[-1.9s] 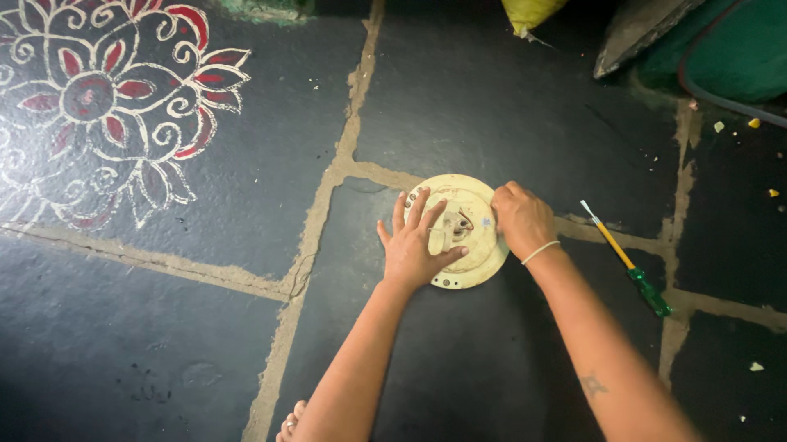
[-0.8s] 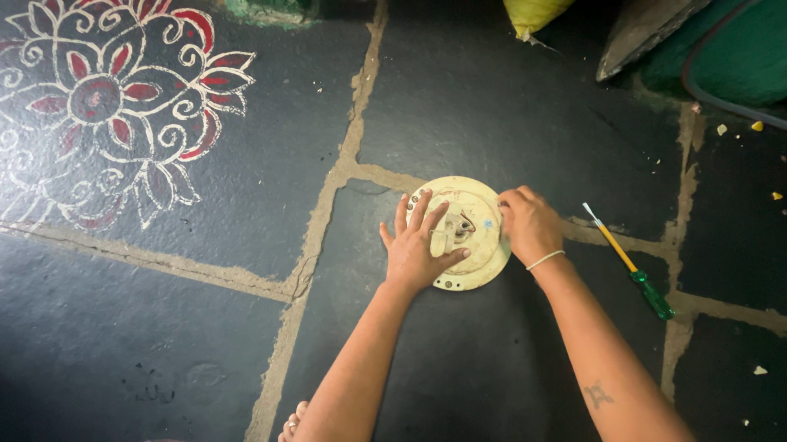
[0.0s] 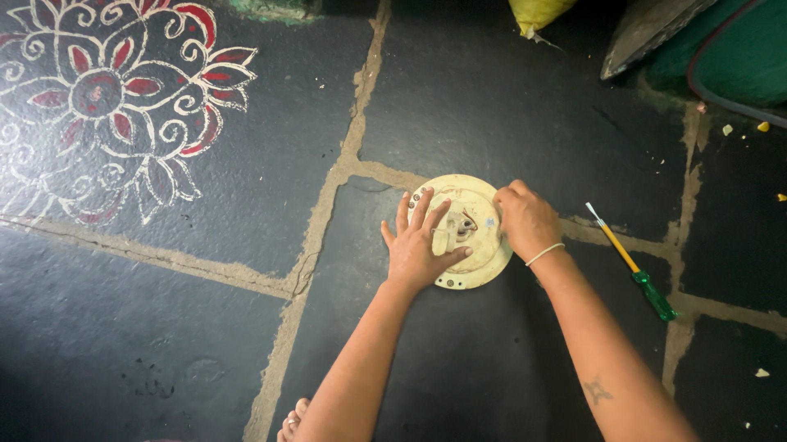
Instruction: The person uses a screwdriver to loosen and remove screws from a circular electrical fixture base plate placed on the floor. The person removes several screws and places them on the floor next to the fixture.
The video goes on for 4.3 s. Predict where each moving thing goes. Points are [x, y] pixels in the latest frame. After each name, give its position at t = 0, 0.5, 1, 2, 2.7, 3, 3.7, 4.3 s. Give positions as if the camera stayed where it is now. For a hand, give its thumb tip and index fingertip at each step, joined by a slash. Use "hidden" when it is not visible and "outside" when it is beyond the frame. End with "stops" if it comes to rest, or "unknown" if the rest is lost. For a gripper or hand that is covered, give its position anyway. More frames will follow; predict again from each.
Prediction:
left hand: [470, 256]/[447, 205] [468, 256]/[446, 205] [468, 258]/[445, 206] [460, 259]/[428, 209] [408, 249]/[405, 235] [404, 225]/[402, 222] [413, 230]/[404, 208] [416, 210]/[404, 200]
right hand: [501, 211]/[499, 200] [505, 204]/[495, 200] [503, 203]/[502, 201] [489, 254]/[497, 236] [454, 270]/[475, 233] [454, 276]/[471, 233] stops

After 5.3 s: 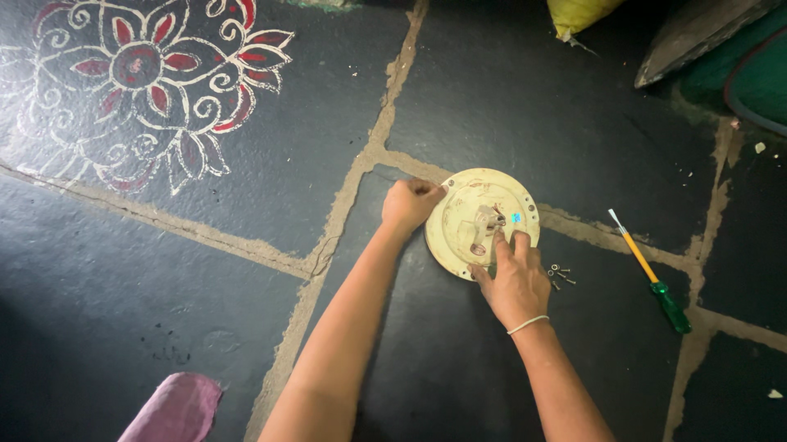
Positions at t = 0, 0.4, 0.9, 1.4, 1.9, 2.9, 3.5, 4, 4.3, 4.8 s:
left hand: [443, 190]/[434, 192] [434, 191]/[432, 193] [441, 183]/[447, 181] [449, 190]/[448, 176] [445, 185]/[448, 177] [450, 188]/[452, 175] [444, 187]/[444, 175] [403, 212]/[397, 210] [407, 218]/[401, 209] [441, 209]/[438, 195]
right hand: [471, 268]/[498, 230] [471, 267]/[498, 231] [470, 269]/[497, 231] [470, 267]/[497, 230] [472, 269]/[497, 232] [473, 267]/[497, 232] [474, 270]/[497, 230] [475, 269]/[497, 233] [475, 270]/[497, 234] [496, 265]/[502, 233]

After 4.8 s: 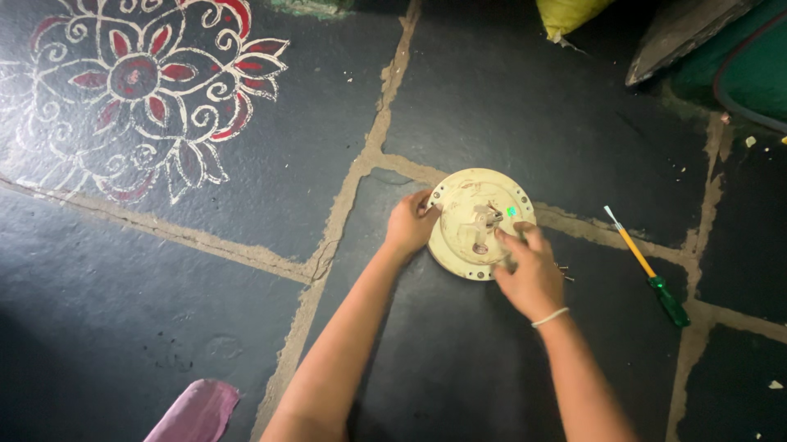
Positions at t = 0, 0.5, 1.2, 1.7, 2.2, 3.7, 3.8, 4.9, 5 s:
green-handled screwdriver with yellow shaft: [648, 270] [648, 270] [653, 265] [650, 232] [643, 206] [626, 236] [624, 235] [618, 195] [626, 197]
left hand: [439, 209]/[435, 195] [436, 224]/[429, 217] [490, 271]/[457, 197] [503, 273]/[458, 201] [501, 272]/[453, 199] [520, 274]/[468, 209] [520, 274]/[469, 209] [700, 434]/[706, 366] [662, 380]/[660, 315]
right hand: [494, 263]/[499, 231] [534, 245]/[531, 230] [648, 283]/[678, 265] [657, 257]/[666, 253] [678, 166]/[687, 174] [656, 210]/[673, 216] [652, 211]/[667, 217] [537, 220]/[537, 205] [540, 227]/[541, 209]

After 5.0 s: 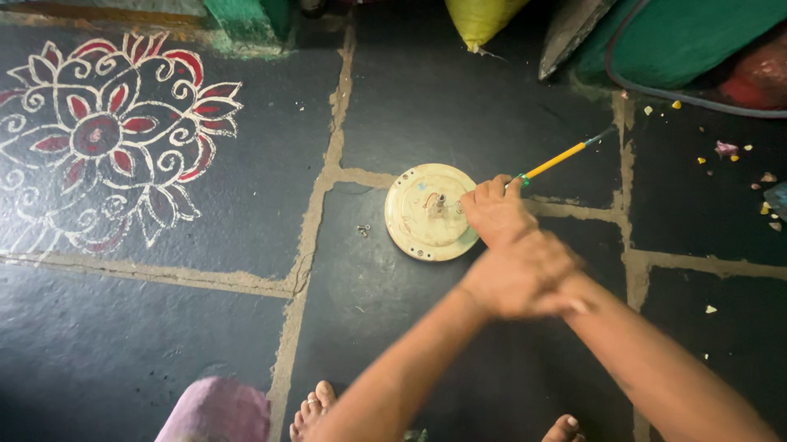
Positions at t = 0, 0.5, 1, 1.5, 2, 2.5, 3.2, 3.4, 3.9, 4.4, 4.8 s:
green-handled screwdriver with yellow shaft: [539, 169] [568, 183] [544, 185] [541, 183] [537, 182] [517, 183] [508, 186] [520, 183] [536, 181] [530, 180] [515, 182]
left hand: [585, 311]/[579, 261] [453, 253]/[402, 186] [465, 256]/[420, 188] [465, 253]/[418, 188] [466, 253]/[418, 188] [466, 251]/[418, 188] [464, 249]/[417, 187] [464, 250]/[418, 186] stops
right hand: [483, 211]/[481, 195] [572, 162]/[583, 159] [574, 171]/[583, 170] [570, 168]/[579, 166] [565, 167]/[575, 165] [534, 169]/[544, 170] [532, 169]/[532, 181] [551, 156]/[552, 177] [563, 152]/[569, 168] [542, 165]/[565, 165] [545, 184]/[531, 173]

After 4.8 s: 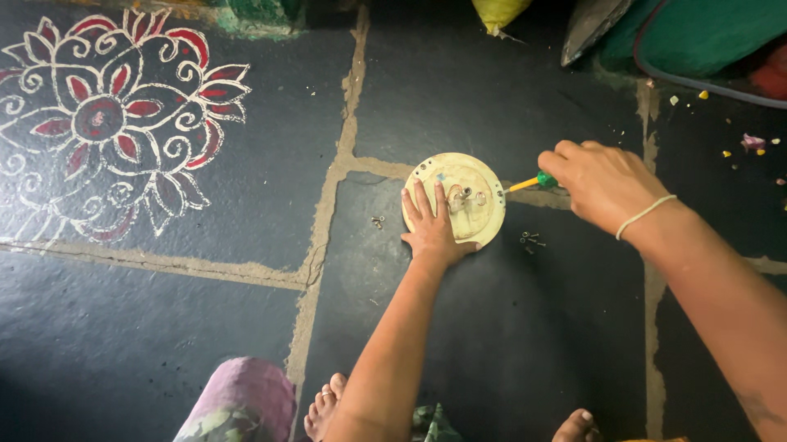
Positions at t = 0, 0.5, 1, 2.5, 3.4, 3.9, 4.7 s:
right hand: [571, 184]/[557, 172] [562, 183]/[581, 162] [561, 171]/[560, 155] [543, 169]/[550, 153] [554, 167]/[561, 156] [555, 177]/[548, 161] [549, 172]/[555, 157]

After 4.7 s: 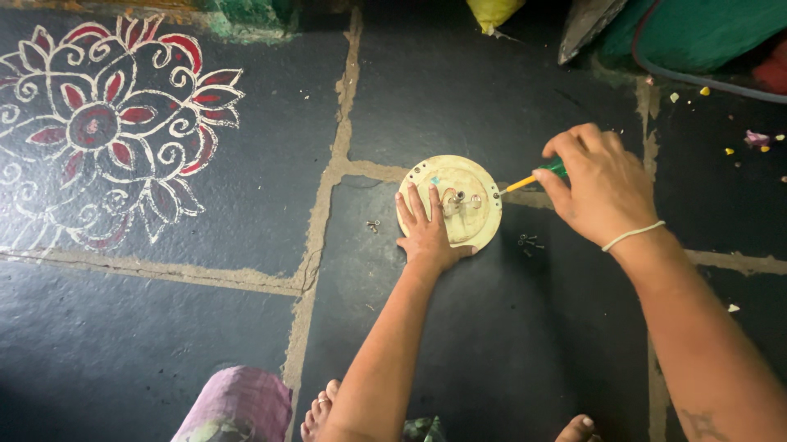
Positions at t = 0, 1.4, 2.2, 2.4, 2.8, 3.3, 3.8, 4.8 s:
green-handled screwdriver with yellow shaft: [535, 178] [563, 236] stops
small metal screw: [496, 195] [494, 201] [495, 203] [495, 202] [496, 203] [537, 202] [497, 171] hidden
right hand: [546, 174]/[552, 158] [490, 200]/[500, 202] [496, 202]/[504, 203] [504, 205]/[494, 199] [499, 206]/[497, 200] [547, 207]/[540, 203] [491, 175]/[491, 169] [528, 229]/[531, 217]

